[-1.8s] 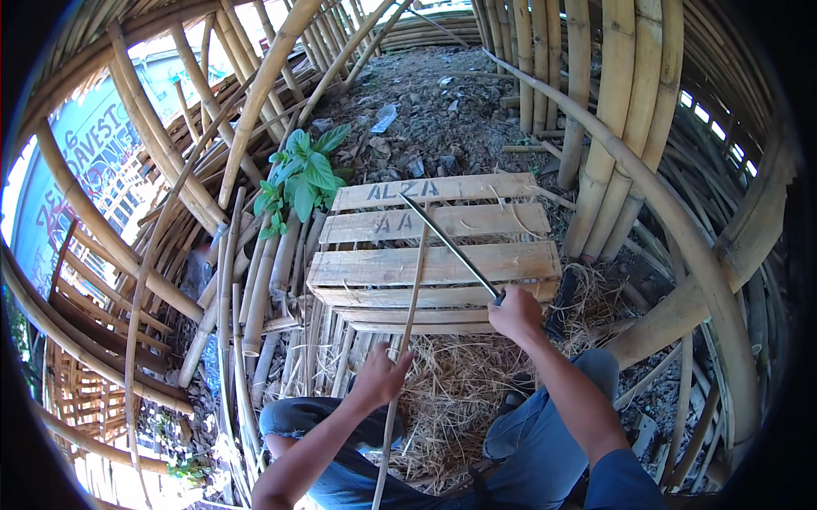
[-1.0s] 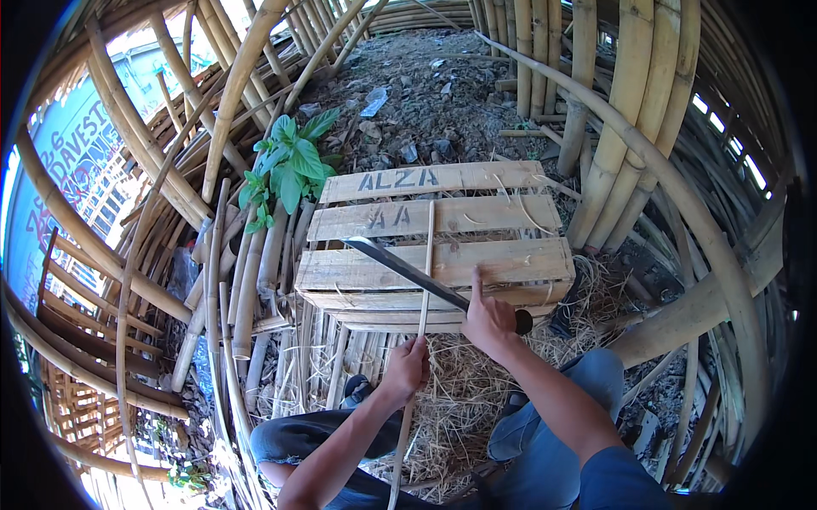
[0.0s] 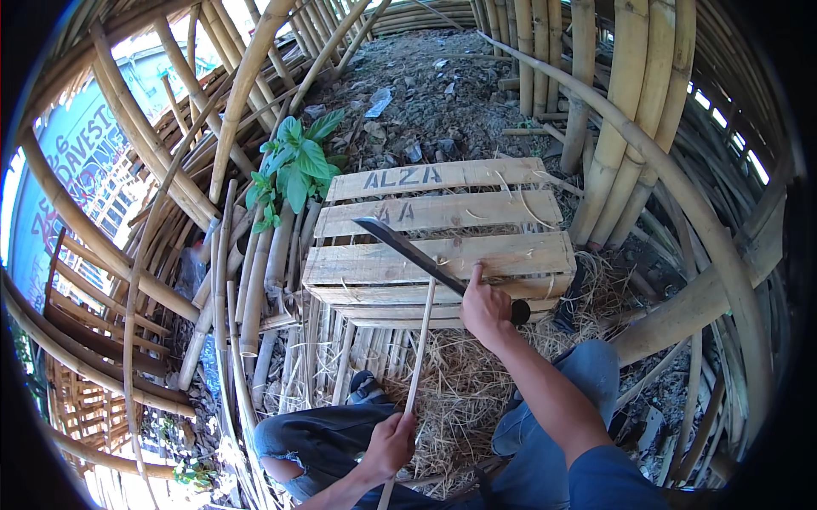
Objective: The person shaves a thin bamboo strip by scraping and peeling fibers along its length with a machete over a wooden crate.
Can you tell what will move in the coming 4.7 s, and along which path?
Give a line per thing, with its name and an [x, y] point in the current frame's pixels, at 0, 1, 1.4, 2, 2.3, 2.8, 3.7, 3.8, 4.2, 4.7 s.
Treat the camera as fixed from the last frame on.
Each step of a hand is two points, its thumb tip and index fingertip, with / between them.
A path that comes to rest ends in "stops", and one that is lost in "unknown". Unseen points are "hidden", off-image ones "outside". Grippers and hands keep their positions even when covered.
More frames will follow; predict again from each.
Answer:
machete with black handle: [440, 273] [442, 273] [438, 276] [438, 271] [435, 256] [416, 303] [418, 305] [405, 329] [421, 306] [431, 293]
thin bamboo strip: [412, 389] [422, 343] [423, 350] [420, 391] [404, 384] [425, 331] [431, 351] stops
left hand: [409, 412]/[413, 432] [416, 328]/[421, 355] [416, 344]/[424, 373] [408, 414]/[415, 444] [396, 417]/[416, 437] [419, 354]/[431, 370] [422, 380]/[426, 400] [422, 379]/[426, 399] [423, 385]/[427, 404] [423, 392]/[426, 411]
right hand: [471, 304]/[485, 263] [474, 308]/[486, 269] [473, 307]/[485, 265] [468, 305]/[483, 265] [471, 300]/[487, 271] [471, 322]/[480, 313] [470, 325]/[478, 312] [462, 336]/[470, 323] [475, 320]/[485, 309] [481, 318]/[490, 306]

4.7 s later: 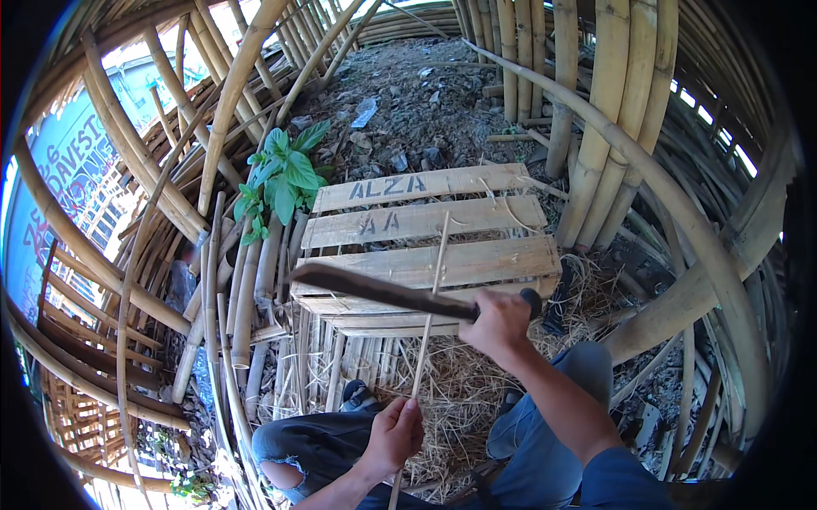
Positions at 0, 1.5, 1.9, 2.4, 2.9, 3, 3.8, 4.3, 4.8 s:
machete with black handle: [417, 301] [431, 287] [442, 275] [491, 216] [390, 372] [391, 370] [401, 338] [422, 307] [427, 290]
left hand: [413, 399]/[416, 417] [412, 411]/[414, 431] [415, 419]/[416, 437] [407, 412]/[414, 430] [414, 401]/[422, 419] [415, 401]/[421, 421] [416, 409]/[417, 427] [417, 414]/[418, 432] [417, 417]/[416, 434]
right hand: [468, 324]/[477, 312] [480, 306]/[489, 293] [487, 299]/[496, 292] [520, 276]/[528, 277] [451, 369]/[456, 358] [450, 368]/[454, 357] [458, 347]/[466, 337] [469, 325]/[482, 313] [478, 315]/[488, 305]

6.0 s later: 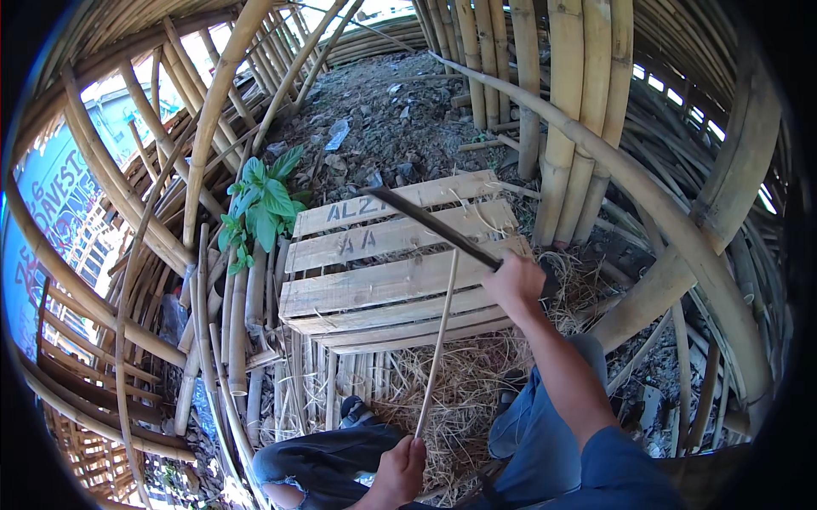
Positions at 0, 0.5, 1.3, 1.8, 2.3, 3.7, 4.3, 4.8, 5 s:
machete with black handle: [456, 238] [395, 348] [389, 319] [382, 354] [393, 330] [394, 342] [423, 257] [440, 234] [427, 259]
thin bamboo strip: [433, 375] [407, 365] [415, 371] [401, 371] [404, 375] [412, 370] [427, 374] [417, 367] [404, 363]
left hand: [416, 437]/[422, 442] [400, 414]/[419, 423] [408, 420]/[417, 438] [397, 416]/[409, 437] [400, 420]/[412, 438] [407, 425]/[416, 447] [414, 431]/[421, 451] [408, 426]/[414, 443] [397, 420]/[408, 440]
right hand: [488, 281]/[495, 273] [455, 346]/[460, 337] [447, 333]/[456, 328] [443, 344]/[448, 334] [447, 338]/[456, 331] [452, 333]/[462, 326] [468, 290]/[476, 287] [483, 280]/[491, 278] [476, 304]/[485, 305]

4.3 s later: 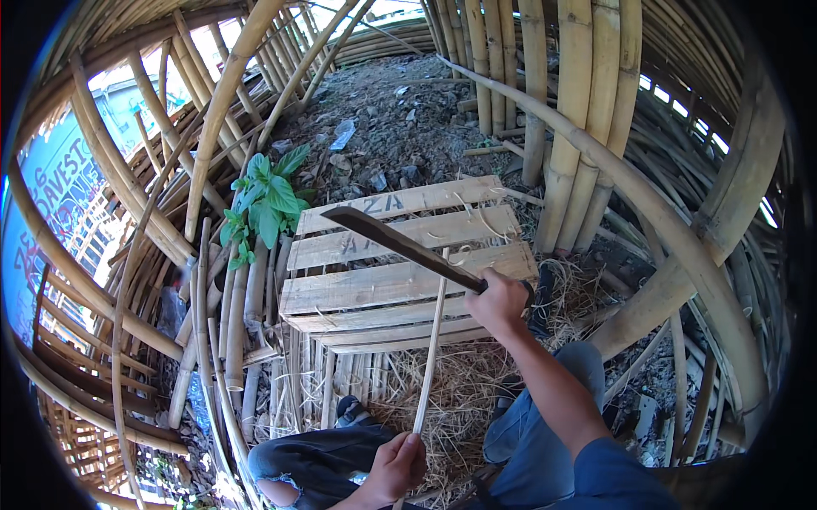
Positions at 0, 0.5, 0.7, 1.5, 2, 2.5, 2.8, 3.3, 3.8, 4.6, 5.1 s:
machete with black handle: [426, 259] [445, 237] [430, 261] [377, 356] [371, 382] [383, 361] [375, 387] [390, 339] [402, 305] [388, 336] [420, 279]
thin bamboo strip: [428, 376] [418, 368] [405, 364] [409, 370] [404, 362] [406, 374] [406, 367] [411, 376] [419, 374] [413, 370] [428, 380]
left hand: [412, 433]/[418, 452] [406, 427]/[412, 445] [395, 421]/[407, 442] [399, 406]/[413, 431] [394, 409]/[409, 434] [397, 412]/[412, 438] [398, 415]/[411, 440] [403, 418]/[416, 442] [406, 420]/[418, 444] [407, 423]/[417, 446] [415, 427]/[422, 450]
right hand: [470, 293]/[478, 290] [485, 284]/[493, 283] [478, 307]/[487, 309] [440, 361]/[444, 353] [434, 369]/[439, 360] [442, 361]/[447, 350] [438, 370]/[443, 360] [450, 338]/[456, 331] [456, 331]/[462, 324] [455, 332]/[464, 328] [466, 313]/[475, 303]

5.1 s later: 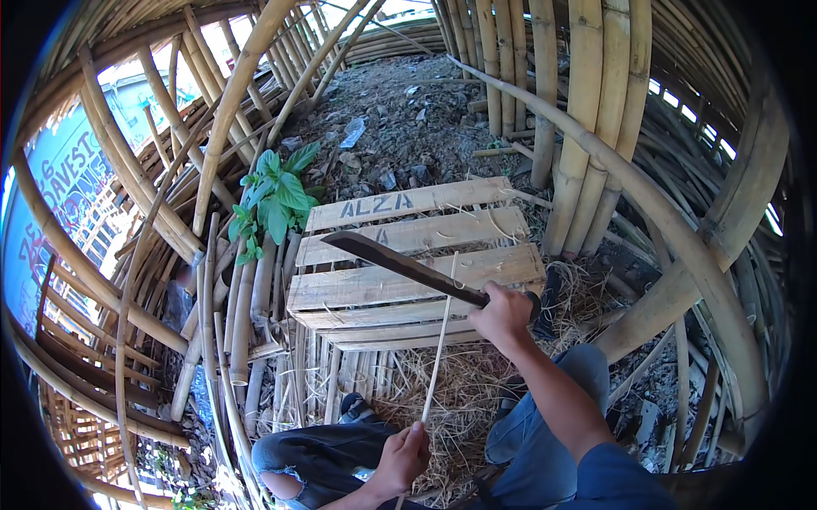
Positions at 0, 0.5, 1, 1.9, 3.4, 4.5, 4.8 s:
machete with black handle: [429, 277] [429, 295] [467, 240] [391, 369] [397, 340] [392, 347] [401, 323]
thin bamboo strip: [434, 377] [437, 371] [448, 378] [412, 366] [407, 378] stops
left hand: [419, 425]/[426, 448] [414, 424]/[424, 448] [422, 433]/[427, 458] [401, 400]/[415, 413] [405, 406]/[413, 416] [405, 415]/[414, 428] [401, 414]/[408, 431]
right hand: [474, 312]/[483, 303] [487, 307]/[495, 301] [510, 283]/[516, 283] [450, 372]/[450, 360] [451, 358]/[456, 344] [457, 350]/[463, 335] [460, 338]/[465, 325]

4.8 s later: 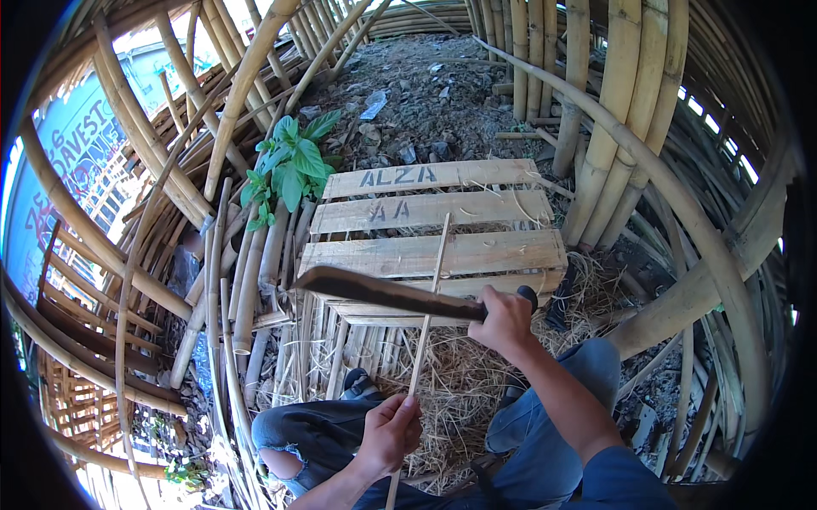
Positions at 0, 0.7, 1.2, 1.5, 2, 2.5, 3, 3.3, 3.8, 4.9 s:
machete with black handle: [416, 300] [432, 273] [447, 250] [465, 229] [498, 208] [403, 311] [391, 345] [403, 308] [403, 328] [413, 316]
thin bamboo strip: [419, 357] [427, 354] [431, 354] [433, 357] [453, 353] [420, 347] [423, 347] [424, 352] [419, 358] [414, 352]
left hand: [410, 397]/[416, 414] [412, 405]/[421, 421] [414, 408]/[420, 424] [414, 407]/[420, 423] [418, 417]/[425, 433] [412, 390]/[421, 403] [417, 391]/[420, 408] [420, 395]/[421, 412] [416, 395]/[420, 412] [412, 402]/[417, 416]
right hand: [475, 321]/[482, 307] [487, 305]/[496, 295] [497, 299]/[506, 288] [509, 280]/[517, 271] [519, 273]/[525, 270] [469, 335]/[479, 330] [453, 358]/[464, 344] [466, 339]/[472, 326] [463, 340]/[469, 326] [474, 326]/[481, 314]

